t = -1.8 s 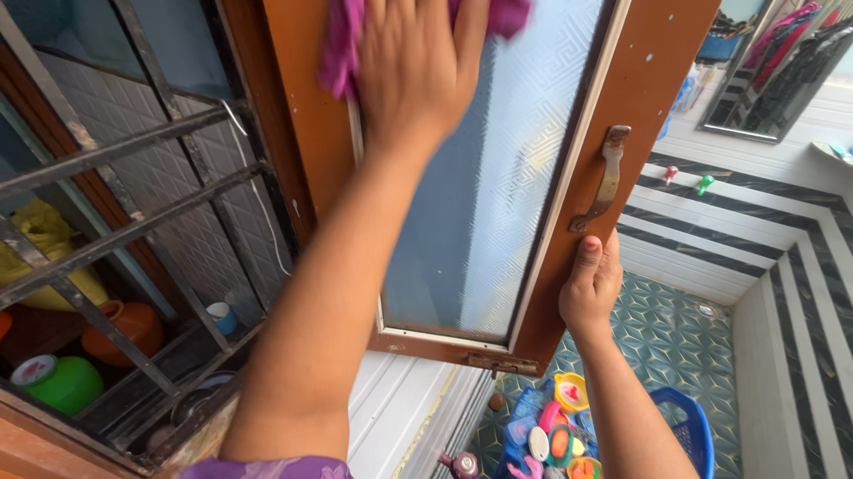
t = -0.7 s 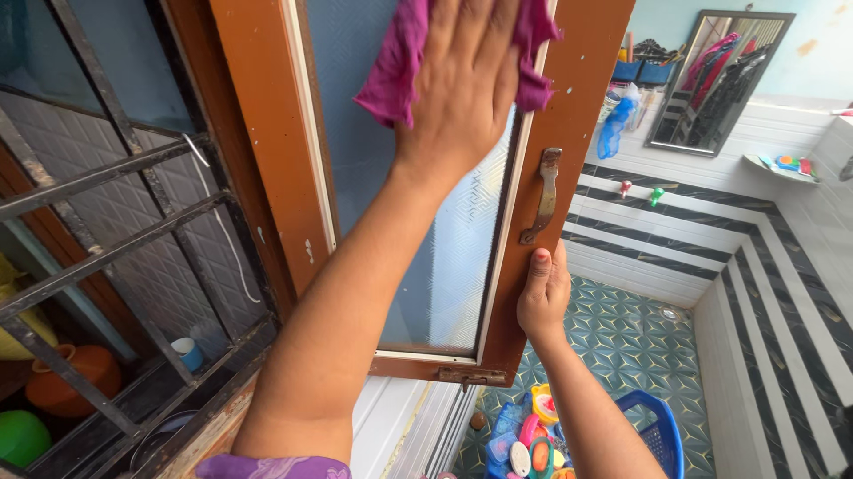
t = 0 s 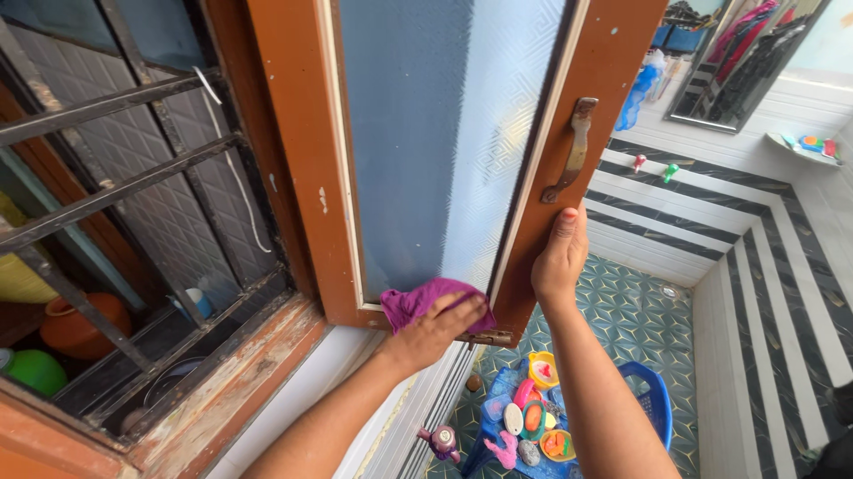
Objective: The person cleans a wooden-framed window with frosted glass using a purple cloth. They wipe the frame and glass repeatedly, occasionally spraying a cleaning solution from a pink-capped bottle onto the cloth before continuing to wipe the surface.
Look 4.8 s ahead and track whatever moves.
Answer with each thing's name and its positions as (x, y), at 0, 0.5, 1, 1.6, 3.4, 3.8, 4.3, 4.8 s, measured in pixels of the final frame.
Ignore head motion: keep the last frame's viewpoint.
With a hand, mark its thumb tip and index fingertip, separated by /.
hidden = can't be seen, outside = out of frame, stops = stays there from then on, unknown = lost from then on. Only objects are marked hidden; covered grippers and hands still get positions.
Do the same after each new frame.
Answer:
purple cloth: (433, 305) (421, 318) (328, 322) (395, 358) outside outside (305, 221) (332, 323)
wooden window shutter with frosted glass: (443, 106) (443, 112) (437, 119) (432, 125) (440, 47) (433, 40) (424, 72) (405, 92)
left hand: (445, 327)/(480, 309) (449, 339)/(462, 318) (361, 326)/(367, 304) (360, 330)/(378, 318) (274, 224)/(276, 180) (276, 221)/(266, 181) (258, 228)/(266, 201) (262, 235)/(273, 207)
right hand: (571, 213)/(558, 179) (565, 211)/(556, 184) (562, 211)/(552, 187) (556, 260)/(586, 254) outside outside (313, 212)/(323, 224) (335, 320)/(342, 325)

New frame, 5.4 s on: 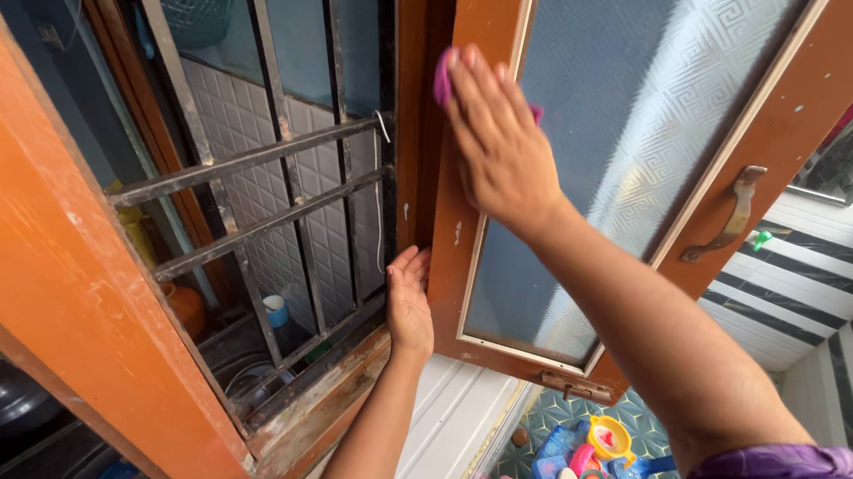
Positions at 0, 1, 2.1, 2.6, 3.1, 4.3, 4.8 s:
purple cloth: (460, 82) hidden outside outside hidden hidden hidden
wooden window shutter with frosted glass: (620, 133) (637, 135) (637, 135) (633, 141) (610, 142) (633, 142) (632, 141)
left hand: (387, 269)/(417, 246) (368, 296)/(386, 279) (489, 166)/(462, 136) (554, 119)/(508, 45) (563, 123)/(507, 48) (581, 129)/(518, 50) (583, 126)/(523, 49)
right hand: (455, 135)/(448, 72) (450, 296)/(425, 282) (491, 9)/outside outside unknown

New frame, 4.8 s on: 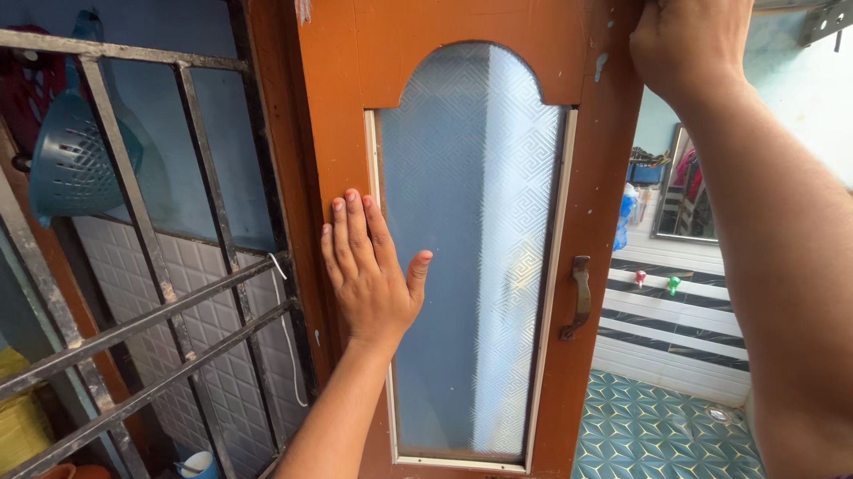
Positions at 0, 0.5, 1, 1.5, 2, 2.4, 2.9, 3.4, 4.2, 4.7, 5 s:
purple cloth: hidden (561, 246) (545, 380) (560, 400) (555, 147) (573, 129) (572, 200) (564, 329) (546, 437) outside outside
wooden window shutter with frosted glass: (469, 253) (468, 248) (473, 251) (473, 251) (470, 256) (470, 252) (467, 245) (472, 244) (472, 255) (466, 269) (461, 283)
left hand: (426, 249)/(365, 198) (424, 252)/(366, 200) (509, 328)/(527, 311) (544, 361)/(546, 352) (555, 143)/(547, 119) (580, 129)/(568, 125) (576, 177)/(562, 182) (560, 294)/(548, 298) (543, 413)/(533, 414) (537, 462)/(528, 464) (504, 478)/(507, 474)
right hand: (659, 26)/(631, 15) (596, 277)/(563, 256) (582, 347)/(564, 341) (565, 348)/(564, 338) (609, 202)/(631, 169) (604, 200)/(622, 172) (604, 205)/(615, 182) (629, 283)/(597, 252) (590, 361)/(584, 333) (580, 388)/(570, 371) (574, 394)/(562, 374)

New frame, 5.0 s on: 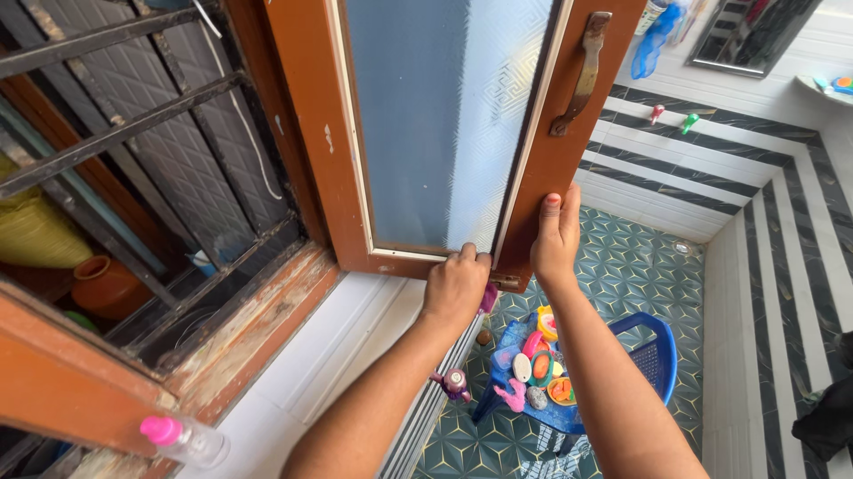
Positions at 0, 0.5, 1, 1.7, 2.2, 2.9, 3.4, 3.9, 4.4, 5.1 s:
purple cloth: (488, 297) (401, 281) (459, 310) (583, 71) (610, 173) (614, 114) outside (570, 143) (460, 284) outside
wooden window shutter with frosted glass: (443, 47) (444, 51) (448, 50) (446, 42) (451, 24) (456, 21) (454, 14) (420, 5) (383, 57) (111, 112)
left hand: (472, 267)/(476, 264) (401, 257)/(401, 253) (447, 276)/(461, 269) (511, 152)/(519, 121) (543, 126)/(551, 102) (584, 102)/(573, 97) (611, 81)/(573, 104) (550, 113)/(522, 152) (292, 260)/(375, 247) (174, 313)/outside
right hand: (555, 193)/(549, 176) (549, 205)/(548, 183) (518, 297)/(528, 262) (567, 110)/(583, 55) (639, 149)/(655, 142) (610, 145)/(594, 114) (650, 76)/outside unknown

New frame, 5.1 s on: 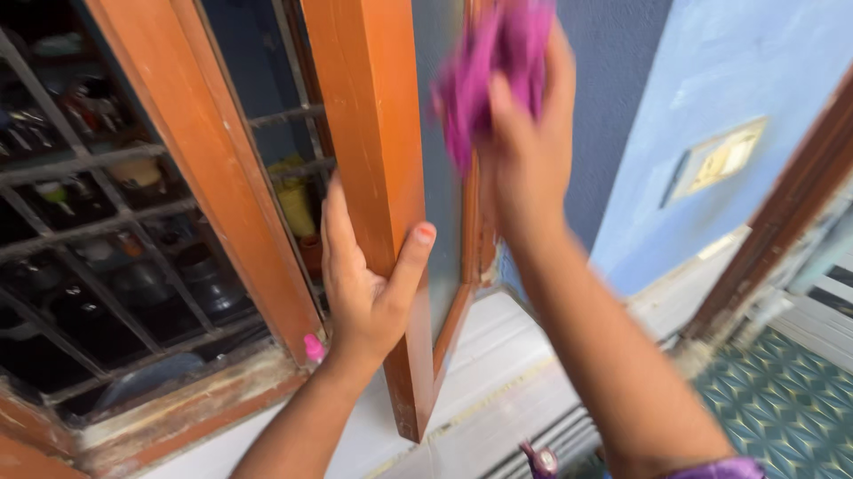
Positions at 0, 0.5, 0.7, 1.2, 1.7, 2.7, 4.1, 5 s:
purple cloth: (493, 73) (371, 130) (381, 255) (404, 339) (449, 288) outside (445, 152) outside
wooden window shutter with frosted glass: (420, 146) (366, 136) (363, 139) (365, 131) (366, 138) (358, 127) (364, 117) (365, 121)
left hand: (428, 230)/(349, 159) (328, 249)/(280, 170) (315, 247)/(267, 172) (315, 241)/(268, 170) (311, 228)/(268, 164) (321, 226)/(275, 160) (326, 232)/(280, 165) (329, 236)/(287, 170)
right hand: (500, 114)/(515, 59) (365, 153)/(363, 129) (382, 272)/(376, 257) (408, 365)/(393, 351) (456, 314)/(441, 302) outside (456, 192)/(435, 160) outside

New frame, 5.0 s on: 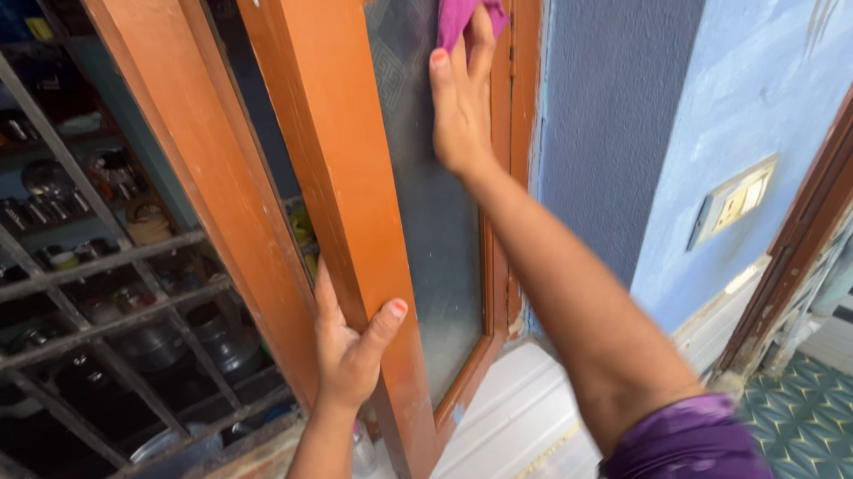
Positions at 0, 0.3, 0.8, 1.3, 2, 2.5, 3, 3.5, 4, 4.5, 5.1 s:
purple cloth: (467, 19) (423, 180) (414, 209) (438, 298) (474, 277) (445, 363) (481, 351) (533, 436) (807, 432) outside (703, 370)
wooden window shutter with frosted glass: (426, 186) (424, 186) (406, 179) (413, 168) (413, 187) (404, 192) (434, 212) (538, 223) (703, 184) (702, 167) (678, 159)
left hand: (398, 300)/(350, 235) (390, 299)/(345, 229) (371, 294)/(329, 229) (376, 293)/(325, 228) (372, 298)/(320, 230) (358, 296)/(304, 229) (416, 324)/(346, 248) (598, 327)/(501, 253) (843, 315)/(844, 264) (768, 237)/(779, 214) (664, 223)/(678, 218)
right hand: (439, 61)/(454, 4) (415, 227)/(413, 164) (410, 254)/(410, 199) (426, 330)/(426, 305) (454, 314)/(468, 307) (443, 377)/(449, 369) (469, 367)/(475, 337) (541, 455)/(524, 435) outside/(816, 393) (792, 331)/(822, 318) (666, 379)/(682, 357)

